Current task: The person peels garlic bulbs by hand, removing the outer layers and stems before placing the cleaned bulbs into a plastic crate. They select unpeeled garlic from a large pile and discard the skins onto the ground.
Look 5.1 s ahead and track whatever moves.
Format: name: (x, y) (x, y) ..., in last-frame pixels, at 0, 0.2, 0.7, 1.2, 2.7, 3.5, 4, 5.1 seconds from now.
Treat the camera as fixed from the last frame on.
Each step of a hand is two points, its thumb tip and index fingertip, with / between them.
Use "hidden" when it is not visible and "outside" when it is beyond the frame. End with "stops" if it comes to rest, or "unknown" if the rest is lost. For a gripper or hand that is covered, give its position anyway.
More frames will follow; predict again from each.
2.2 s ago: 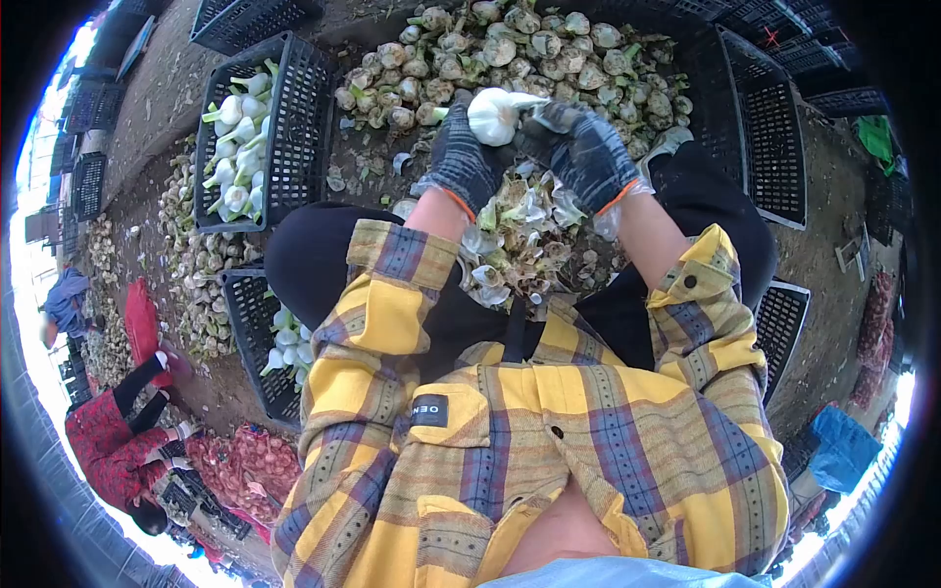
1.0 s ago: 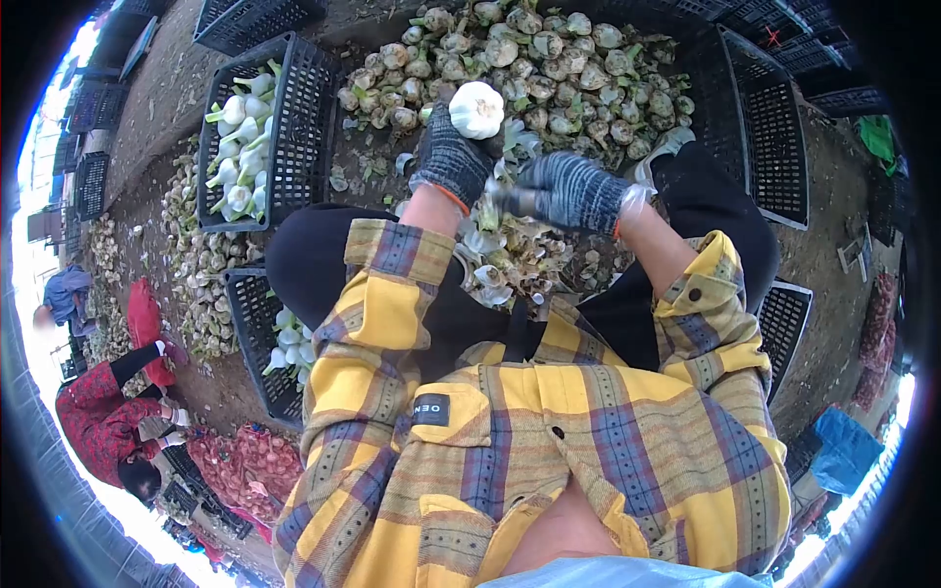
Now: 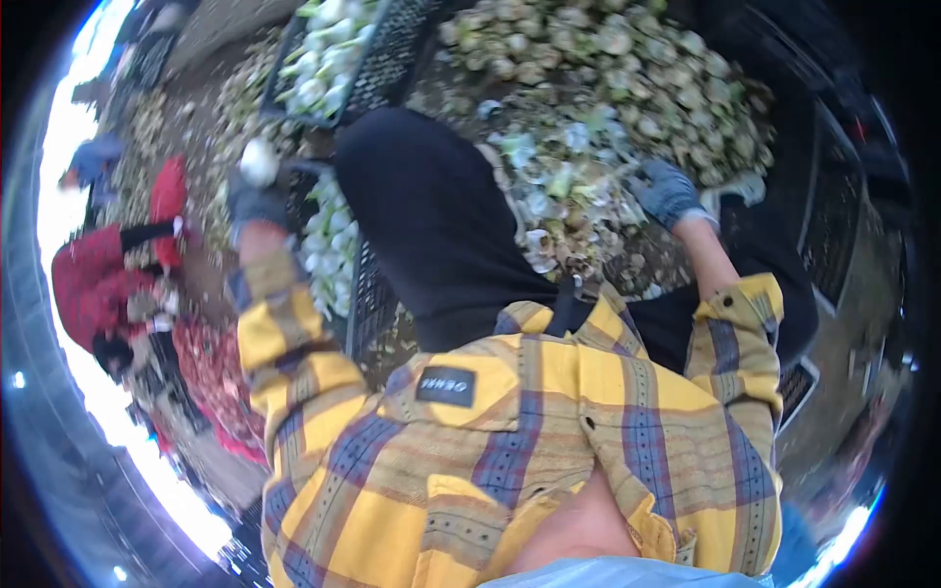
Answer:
garlic bulb with green stem: hidden hidden hidden hidden (596, 72) (585, 75) (596, 83) (557, 79)
left hand: (278, 154)/(264, 144) (249, 169)/(241, 167) (614, 44)/(611, 43) (623, 73)/(613, 77) (578, 51)/(580, 50) (586, 51)/(588, 60) (578, 55)/(595, 67) (525, 31)/(548, 46)
right hand: (628, 178)/(639, 174) (646, 182)/(657, 175) (704, 166)/(720, 158) (697, 150)/(713, 139) (614, 73)/(609, 87) (626, 75)/(627, 76) (633, 78)/(627, 80) (604, 103)/(619, 83)

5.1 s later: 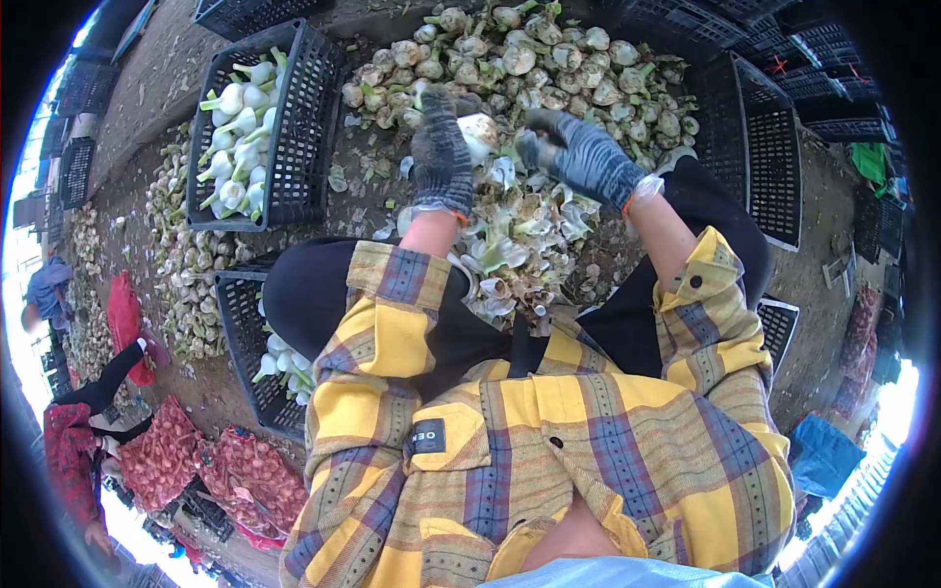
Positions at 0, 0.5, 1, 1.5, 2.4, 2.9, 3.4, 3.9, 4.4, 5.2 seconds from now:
garlic bulb with green stem: (475, 138) (503, 151) (497, 138) (494, 136) (479, 143) (263, 77) hidden hidden hidden hidden
garlic bulb with green stem: hidden hidden hidden hidden hidden hidden hidden (602, 151) (585, 142) (606, 162)
left hand: (432, 96)/(457, 102) (503, 138)/(494, 111) (473, 109)/(485, 111) (473, 109)/(484, 116) (444, 111)/(474, 112) (225, 85)/(280, 53) (530, 121)/(534, 131) (549, 124)/(540, 130) (559, 114)/(570, 114) (602, 139)/(598, 129)
right hand: (529, 153)/(538, 123) (518, 147)/(522, 152) (543, 124)/(535, 123) (540, 128)/(542, 123) (510, 199)/(500, 184) (573, 198)/(572, 188) (640, 168)/(649, 149) (599, 155)/(610, 142) (623, 139)/(610, 153) (624, 162)/(609, 168)

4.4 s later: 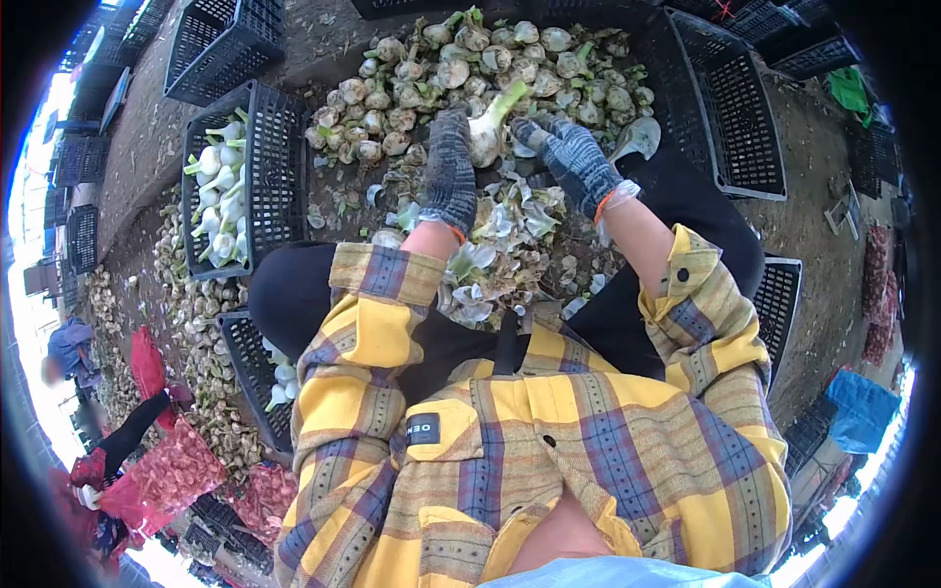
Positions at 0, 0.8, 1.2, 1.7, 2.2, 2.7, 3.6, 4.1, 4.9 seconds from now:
garlic bulb with green stem: (485, 138) (506, 152) (497, 155) (491, 141) (509, 151) (493, 149) (477, 155) (497, 167) (490, 144)
left hand: (451, 119)/(470, 116) (491, 132)/(491, 122) (475, 119)/(501, 136) (499, 126)/(504, 130) (502, 132)/(509, 131) (482, 125)/(488, 130) (458, 110)/(473, 121) (478, 124)/(492, 127) (469, 119)/(478, 126)
right hand: (517, 124)/(516, 141) (522, 146)/(516, 156) (527, 145)/(527, 145) (536, 133)/(536, 127) (548, 132)/(533, 136) (543, 125)/(523, 128) (518, 151)/(530, 131) (514, 162)/(514, 164) (530, 135)/(529, 134)

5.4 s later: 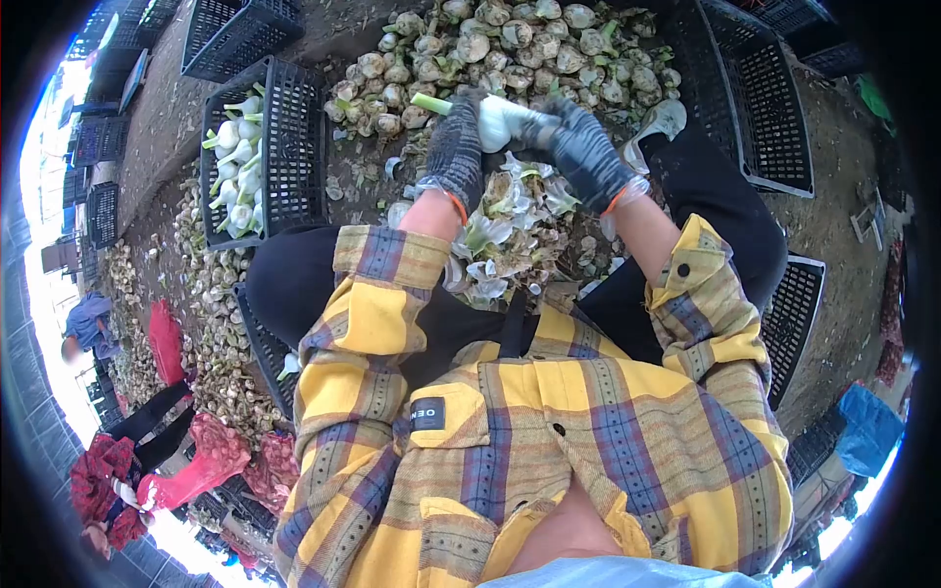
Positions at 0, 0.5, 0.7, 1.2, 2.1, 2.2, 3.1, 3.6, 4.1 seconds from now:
large garlic bulb with green stem: hidden hidden hidden hidden hidden hidden (389, 75) (391, 106) (395, 111)
left hand: (465, 91)/(488, 99) (472, 93)/(493, 95) (466, 100)/(484, 101) (449, 100)/(463, 98) (317, 95)/(346, 97) (323, 103)/(353, 98) (355, 106)/(384, 108) (357, 102)/(370, 96) (370, 109)/(371, 97)
right hand: (518, 135)/(522, 124) (520, 131)/(525, 125) (544, 107)/(533, 107) (515, 174)/(498, 145) (509, 112)/(518, 104) (513, 75)/(531, 57) (399, 90)/(397, 52) (388, 95)/(404, 109) (406, 99)/(411, 114)

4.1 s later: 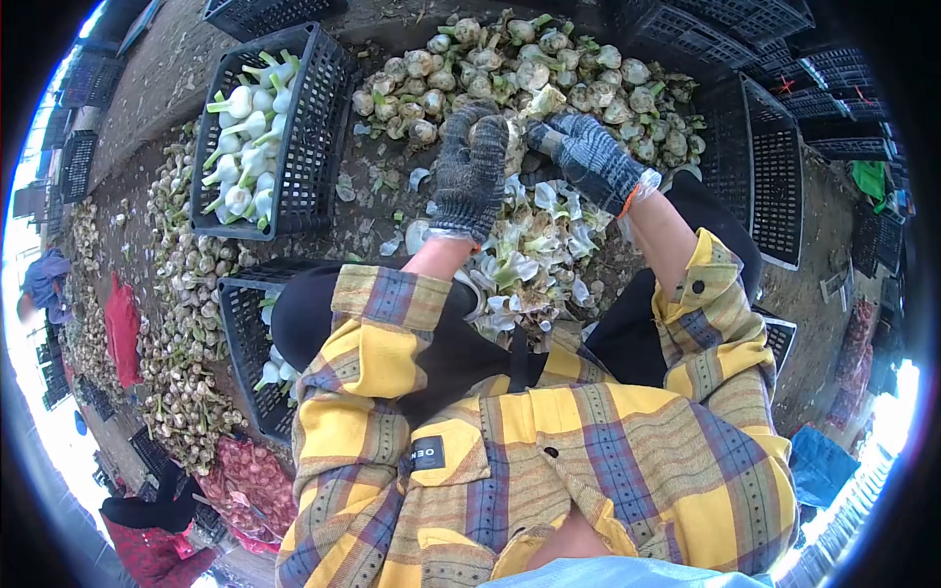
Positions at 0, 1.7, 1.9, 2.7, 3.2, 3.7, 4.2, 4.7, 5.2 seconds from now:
large garlic bulb with green stem: (513, 140) (511, 145) (503, 150) (453, 139) (492, 163) (498, 161) (491, 157) (453, 149) (257, 99)
left hand: (497, 132)/(489, 115) (498, 131)/(508, 139) (495, 124)/(499, 130) (414, 114)/(437, 112) (513, 162)/(481, 111) (498, 130)/(488, 130) (480, 123)/(482, 128) (426, 124)/(452, 123) (246, 107)/(286, 79)
right hand: (529, 131)/(520, 146) (544, 138)/(540, 129) (538, 150)/(538, 135) (557, 151)/(555, 139) (507, 151)/(515, 167) (524, 168)/(534, 161) (511, 151)/(515, 152) (530, 176)/(526, 170) (527, 217)/(530, 197)

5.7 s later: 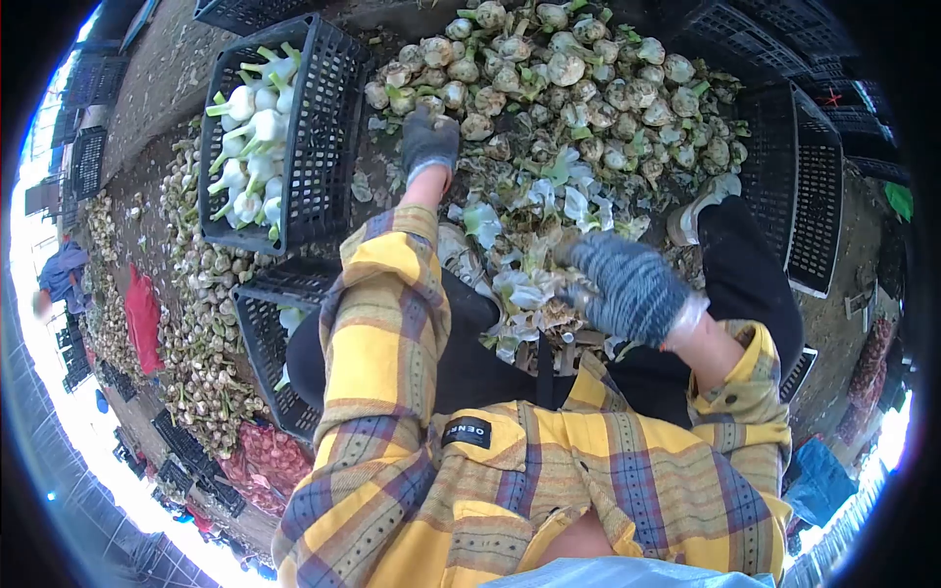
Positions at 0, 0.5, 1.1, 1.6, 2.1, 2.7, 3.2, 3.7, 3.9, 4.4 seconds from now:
garlic bulb with short green stem: hidden hidden (450, 81) (559, 142) (551, 173) (542, 180) (544, 189) (557, 194) (551, 199) (557, 181)
left hand: (451, 119)/(418, 104) (453, 138)/(451, 118) (460, 75)/(453, 80) (547, 127)/(560, 133) (529, 161)/(524, 136) (502, 146)/(535, 153) (522, 144)/(542, 162) (546, 167)/(561, 173) (539, 159)/(575, 177) (526, 165)/(520, 156)
right hand: (574, 290)/(570, 254) (589, 281)/(576, 242) (570, 251)/(570, 232) (597, 145)/(589, 157) (573, 175)/(564, 180) (585, 187)/(596, 169) (589, 180)/(589, 159) (596, 181)/(593, 170) (600, 173)/(579, 172) (599, 196)/(601, 177)

